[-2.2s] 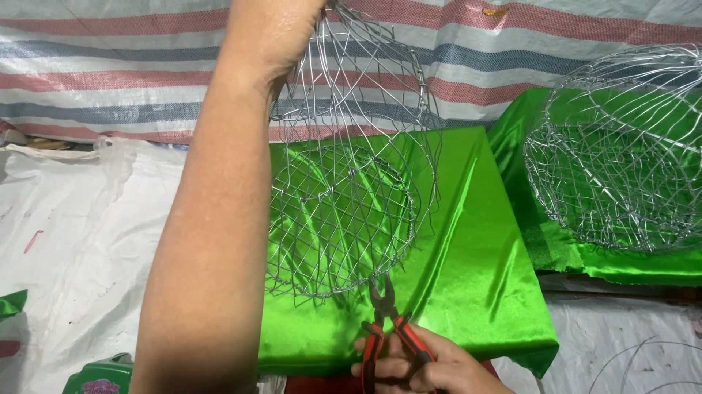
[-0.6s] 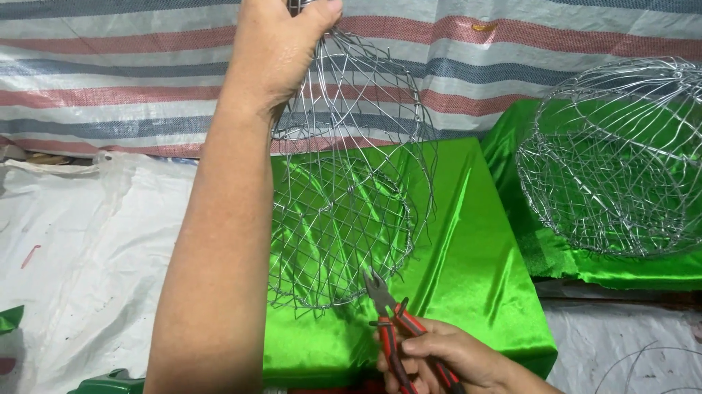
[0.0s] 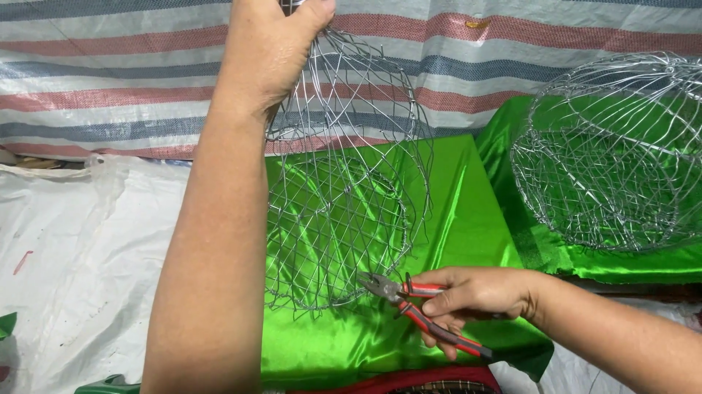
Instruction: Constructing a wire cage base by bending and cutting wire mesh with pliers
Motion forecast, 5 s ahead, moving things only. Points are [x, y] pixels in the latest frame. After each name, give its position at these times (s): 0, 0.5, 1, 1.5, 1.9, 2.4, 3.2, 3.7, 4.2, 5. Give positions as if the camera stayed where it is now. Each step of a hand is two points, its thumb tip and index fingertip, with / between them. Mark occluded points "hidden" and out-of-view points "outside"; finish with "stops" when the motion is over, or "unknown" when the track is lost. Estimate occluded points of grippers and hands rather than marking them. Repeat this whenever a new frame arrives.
unfinished wire cage with hook: [324, 171] [326, 170] [319, 171] [312, 158] stops
red and black pliers: [415, 302] [409, 302] [436, 326] [479, 301] [479, 298] [480, 297] [480, 295] stops
right hand: [426, 312]/[408, 313] [435, 327]/[398, 322] [448, 351]/[423, 308] [473, 317]/[463, 289] [473, 316]/[463, 288] [474, 316]/[465, 288] [474, 313]/[464, 286] [476, 310]/[466, 284] stops

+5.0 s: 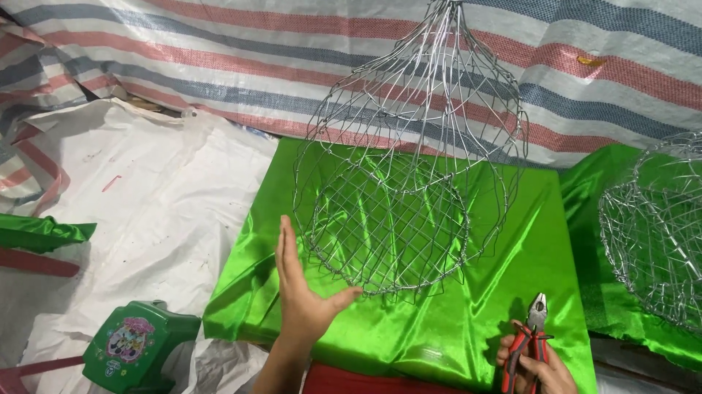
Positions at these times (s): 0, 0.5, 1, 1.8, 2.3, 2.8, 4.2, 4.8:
left hand: [364, 288]/[286, 224] [361, 279]/[312, 230] [354, 281]/[313, 233] [353, 280]/[313, 233] [367, 282]/[305, 231] [396, 331]/[370, 290] [406, 302]/[382, 277] [398, 334]/[373, 290]
right hand: [521, 359]/[515, 328] [522, 358]/[516, 328] [523, 358]/[516, 328] [521, 358]/[515, 328] [521, 358]/[515, 329] [521, 356]/[514, 328] [519, 357]/[514, 329] [511, 359]/[499, 335]

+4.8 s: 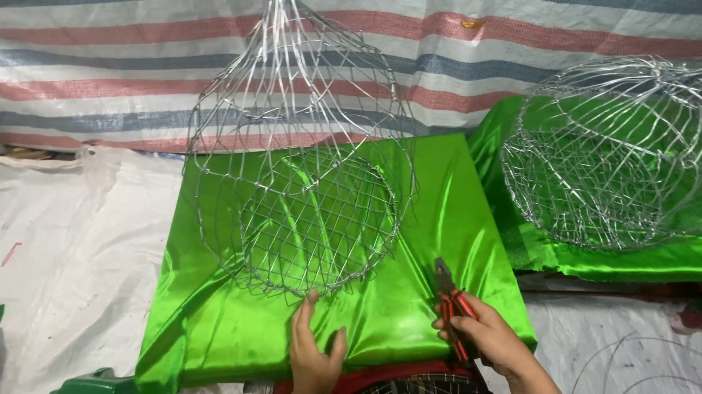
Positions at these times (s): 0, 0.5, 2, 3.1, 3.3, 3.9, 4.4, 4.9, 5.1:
red and black pliers: [452, 303] [442, 289] [451, 293] stops
left hand: [344, 331]/[310, 296] [344, 306]/[343, 295] [339, 300]/[346, 303] [337, 298]/[344, 298] [334, 299]/[344, 299] [332, 300]/[341, 299] stops
right hand: [454, 319]/[441, 300] [439, 285]/[440, 267] [374, 280]/[386, 228] [419, 246]/[426, 222] [414, 225]/[400, 216] [403, 227]/[390, 235] [403, 235]/[395, 230] [391, 235]/[394, 241] [396, 239]/[390, 225]

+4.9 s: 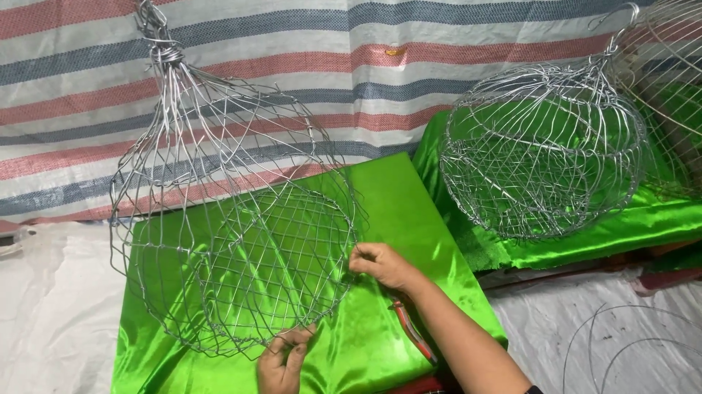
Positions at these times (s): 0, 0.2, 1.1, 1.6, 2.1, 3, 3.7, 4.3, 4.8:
unfinished wire cage with hook: [236, 217] [236, 217] [243, 206] [245, 208] [243, 209] [239, 216] [192, 230] [199, 234] [196, 240]
left hand: [301, 346]/[308, 345] [300, 347]/[306, 345] [299, 342]/[306, 349] [297, 344]/[305, 350] [300, 344]/[308, 345] [301, 349]/[307, 350] [163, 367]/[172, 364] [155, 376]/[177, 367] [152, 378]/[177, 367]
right hand: [349, 264]/[354, 270] [354, 269]/[347, 255] [346, 290]/[336, 287] [347, 283]/[345, 296] [355, 299]/[356, 297] [388, 246]/[380, 241] [308, 301]/[299, 299] [309, 305]/[300, 295] [310, 291]/[305, 293]

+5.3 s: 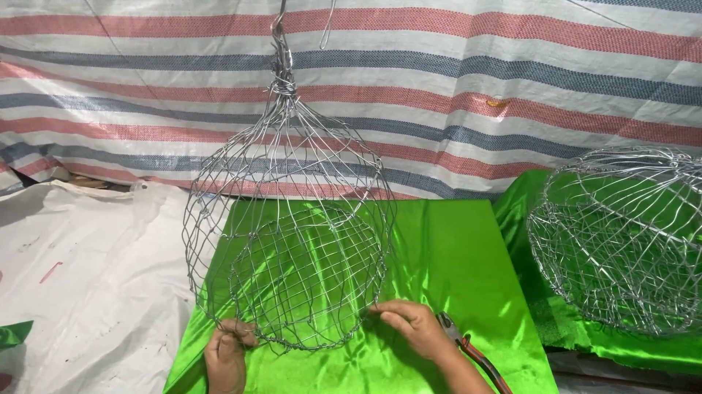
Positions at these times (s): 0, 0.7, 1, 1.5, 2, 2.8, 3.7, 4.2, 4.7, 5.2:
unfinished wire cage with hook: [290, 228] [286, 223] [287, 221] [286, 220] [281, 229] [332, 238] [338, 232] [334, 230] [304, 232] [308, 238]
left hand: [226, 336]/[244, 334] [223, 334]/[244, 335] [226, 333]/[243, 332] [225, 334]/[242, 334] [210, 335]/[229, 333] [232, 263]/[251, 269] [294, 317]/[264, 298] outside/[389, 390] outside/[337, 339] [377, 372]/[375, 362]
right hand: [384, 314]/[373, 310] [406, 290]/[398, 285] [390, 291]/[376, 295] [386, 287]/[375, 293] [392, 280]/[381, 276] [392, 363]/[385, 342] [389, 366]/[385, 337] [425, 318]/[416, 307] [371, 356]/[360, 353] [392, 332]/[378, 325]

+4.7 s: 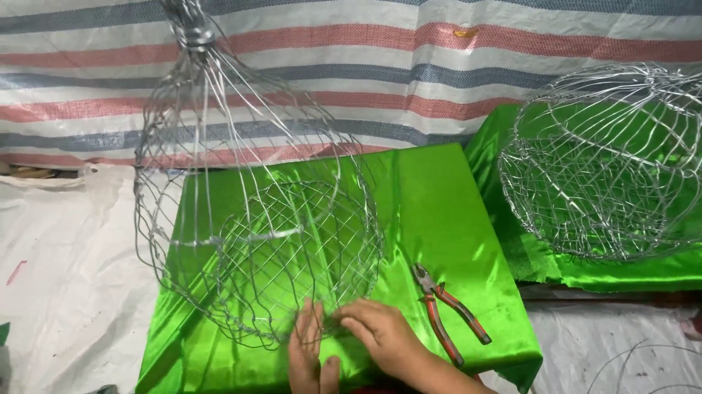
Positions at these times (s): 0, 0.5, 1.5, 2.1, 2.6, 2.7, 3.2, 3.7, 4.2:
unfinished wire cage with hook: [258, 202] [265, 209] [280, 203] [280, 214] [256, 206] [259, 212] [253, 209] stops
left hand: [335, 363]/[308, 309] [353, 334]/[351, 325] [349, 322]/[352, 320] [342, 320]/[346, 319] [298, 322]/[298, 327] stops
right hand: [344, 322]/[333, 320] [364, 294]/[350, 289] [376, 301]/[365, 286] [389, 275]/[377, 264] [365, 296]/[353, 276] [373, 294]/[361, 281] [354, 277]/[371, 228] [349, 275]/[364, 233] [352, 269]/[358, 245]

